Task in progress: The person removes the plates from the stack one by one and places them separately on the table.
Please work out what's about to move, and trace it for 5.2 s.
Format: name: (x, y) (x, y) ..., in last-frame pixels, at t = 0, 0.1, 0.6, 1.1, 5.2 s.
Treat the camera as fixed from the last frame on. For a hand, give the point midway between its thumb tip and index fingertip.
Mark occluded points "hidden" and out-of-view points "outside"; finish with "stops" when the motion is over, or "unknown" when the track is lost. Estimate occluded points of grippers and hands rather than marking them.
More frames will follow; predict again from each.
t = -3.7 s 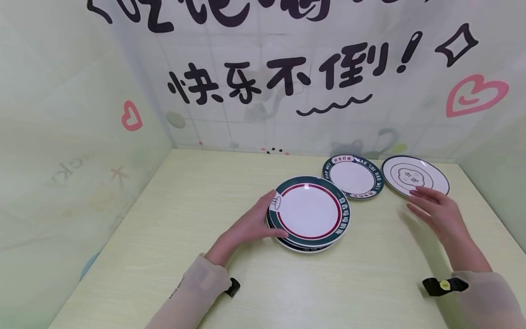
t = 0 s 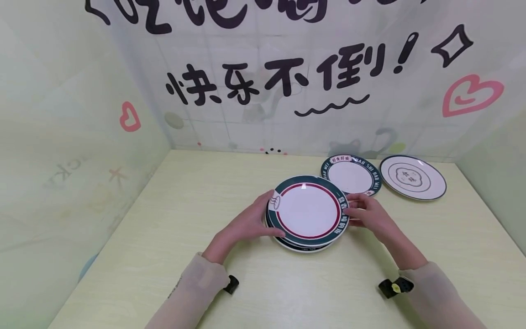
green-rimmed plate with red ring: (308, 210) (309, 210) (316, 205) (332, 200) hidden
right hand: (336, 203) (337, 202) (344, 198) (361, 196) unknown

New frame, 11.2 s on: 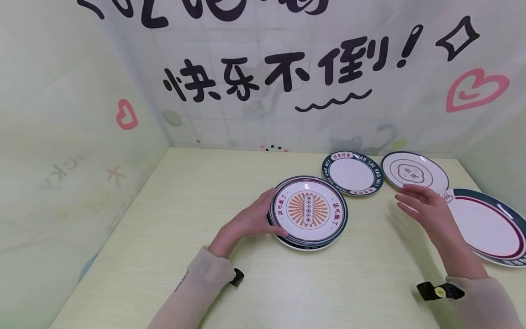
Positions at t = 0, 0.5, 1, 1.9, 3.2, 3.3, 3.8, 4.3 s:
orange sunburst plate: (309, 209) (309, 209) (309, 209) (308, 210) (314, 208) (315, 208) (320, 209) (324, 209)
right hand: (395, 189) (374, 190) (355, 191) (331, 200) (336, 199) (337, 199) (341, 199) (346, 199)

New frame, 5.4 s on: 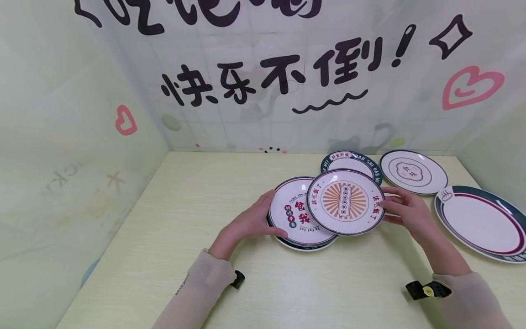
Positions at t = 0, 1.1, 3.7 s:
orange sunburst plate: (345, 201) (370, 199) hidden
right hand: (369, 195) (398, 197) unknown

